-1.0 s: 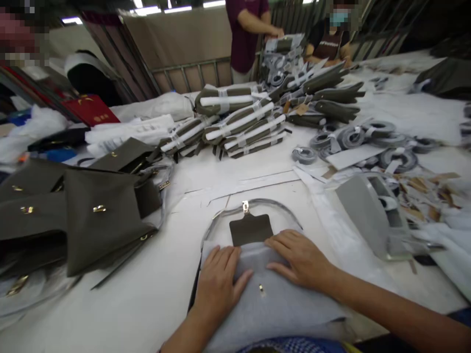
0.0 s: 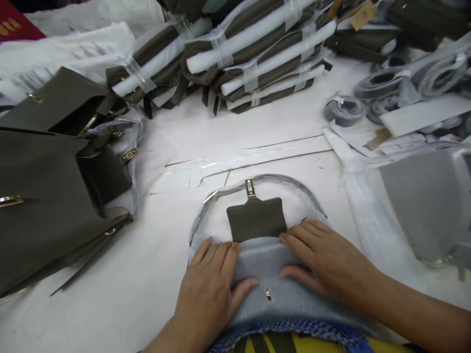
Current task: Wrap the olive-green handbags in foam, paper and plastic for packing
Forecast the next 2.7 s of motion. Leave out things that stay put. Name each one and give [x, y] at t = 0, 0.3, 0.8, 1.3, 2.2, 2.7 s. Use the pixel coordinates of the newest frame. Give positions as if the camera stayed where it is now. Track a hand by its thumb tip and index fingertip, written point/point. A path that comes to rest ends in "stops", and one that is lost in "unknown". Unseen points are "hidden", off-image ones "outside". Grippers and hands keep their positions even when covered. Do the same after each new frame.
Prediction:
olive-green handbag: [263, 267] [269, 277] [262, 270] stops
translucent white paper sheet: [269, 289] [266, 292] [269, 290] [269, 287] [274, 287] [267, 279]
left hand: [256, 280]/[241, 248] [252, 294]/[243, 270] [247, 268]/[230, 262] [248, 264]/[230, 252] [276, 352]/[276, 283] outside/[268, 285]
right hand: [281, 270]/[280, 244] [309, 284]/[292, 284] [280, 255]/[281, 240] [273, 245]/[283, 241] [283, 279]/[273, 244] [299, 323]/[282, 273]

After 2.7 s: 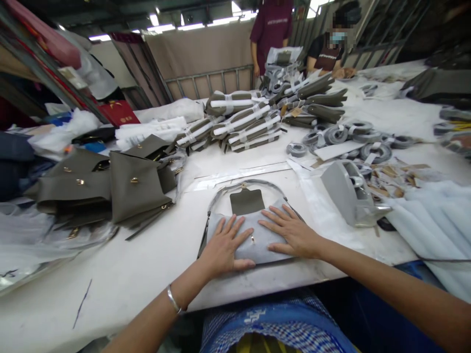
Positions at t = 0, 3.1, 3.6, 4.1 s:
olive-green handbag: [250, 226] [282, 220] [282, 220] [249, 229]
translucent white paper sheet: [255, 240] [289, 225] [289, 225] [260, 244]
long white foam roll: hidden outside outside [456, 320]
right hand: [271, 249]/[260, 223] outside outside outside

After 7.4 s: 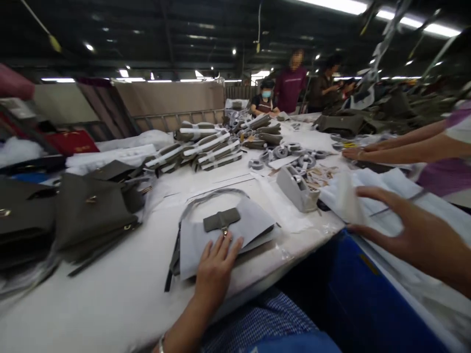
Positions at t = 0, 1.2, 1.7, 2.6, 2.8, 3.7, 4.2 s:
olive-green handbag: [223, 230] [222, 230] [220, 229] [219, 232] [219, 232] [209, 234] [208, 235]
translucent white paper sheet: [234, 235] [234, 235] [234, 235] [234, 235] [234, 235] [207, 240] [206, 243]
long white foam roll: [254, 241] [254, 241] [254, 241] [254, 241] [252, 240] [241, 232] [243, 230]
flat white foam strip: hidden [214, 239] [215, 239] [224, 232] [223, 233] [212, 236] [211, 236]
left hand: [226, 254]/[241, 239] [232, 255]/[238, 242] [225, 252]/[234, 233] [221, 254]/[239, 234] [220, 253]/[237, 233] [219, 250]/[232, 226] [228, 252]/[238, 229]

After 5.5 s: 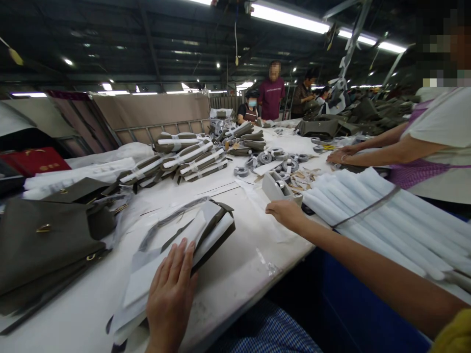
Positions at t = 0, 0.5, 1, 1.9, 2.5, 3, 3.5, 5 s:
olive-green handbag: [173, 250] [180, 253] [187, 251] [194, 249] [191, 254] [193, 251] stops
translucent white paper sheet: [162, 265] [172, 264] [182, 263] [187, 261] stops
long white foam roll: [210, 242] [211, 246] [222, 246] [235, 266] hidden hidden hidden hidden
flat white foam strip: [166, 260] [170, 258] [181, 256] [191, 263] [192, 265] [193, 260] [193, 260] [191, 255]
piece of clear tape: hidden hidden hidden hidden [210, 208] [211, 205] [213, 205] [220, 244]
left hand: [191, 267]/[192, 245] [192, 269]/[195, 246] [199, 270]/[207, 249] [214, 280]/[222, 265] [210, 286]/[221, 267] [208, 282]/[220, 264] [208, 282]/[220, 264] [226, 276]/[221, 250]
right hand: [268, 214]/[267, 217] [234, 259]/[232, 236] [244, 229]/[238, 227] [206, 213]/[213, 209] [211, 216]/[214, 213] [207, 213]/[210, 211] [208, 212]/[212, 213] [233, 271]/[224, 257]

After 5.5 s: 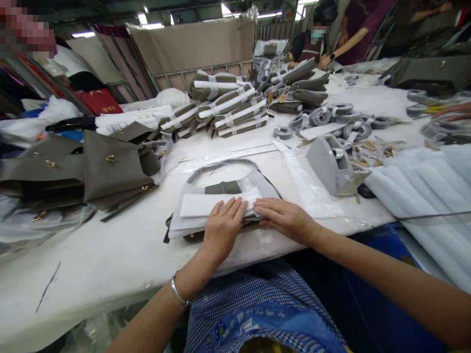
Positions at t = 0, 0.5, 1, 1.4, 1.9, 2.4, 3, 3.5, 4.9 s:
piece of clear tape: [250, 197] [249, 196] [250, 194] [253, 197] [251, 185] [254, 191] [254, 191] [254, 191] hidden
piece of clear tape: [268, 272] [268, 272] [268, 272] [268, 272] [268, 272] [268, 272] [268, 272] [279, 238] [255, 201]
left hand: [247, 220]/[248, 203] [244, 216]/[247, 202] [250, 216]/[256, 201] [251, 215]/[257, 201] [252, 216]/[259, 202] [250, 217]/[260, 202] [249, 216]/[261, 203] [249, 217]/[261, 203] [250, 216]/[255, 210]
right hand: [262, 221]/[253, 211] [266, 208]/[252, 206] [266, 214]/[258, 212] [238, 188]/[235, 182] [254, 193]/[248, 191] [270, 232]/[262, 228] [280, 233]/[269, 232] [288, 241]/[276, 241] [254, 195]/[254, 196]

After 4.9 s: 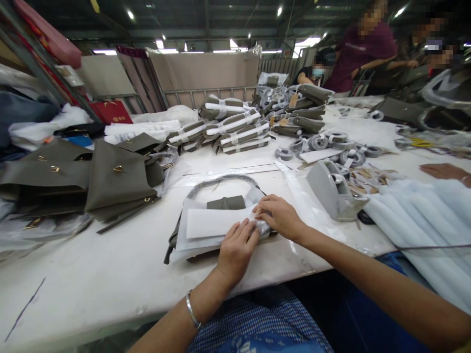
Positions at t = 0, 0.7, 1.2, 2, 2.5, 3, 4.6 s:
piece of clear tape: [259, 222] [257, 212] [258, 215] [258, 215] [258, 215] [258, 215] hidden
piece of clear tape: hidden hidden hidden [378, 193] [364, 216] [361, 242] [256, 220]
right hand: [258, 214]/[257, 215] [258, 209]/[258, 205] [346, 179]/[349, 187] [386, 190]/[383, 195] [369, 218]/[362, 224] [369, 245]/[363, 244] [264, 219]/[267, 223]

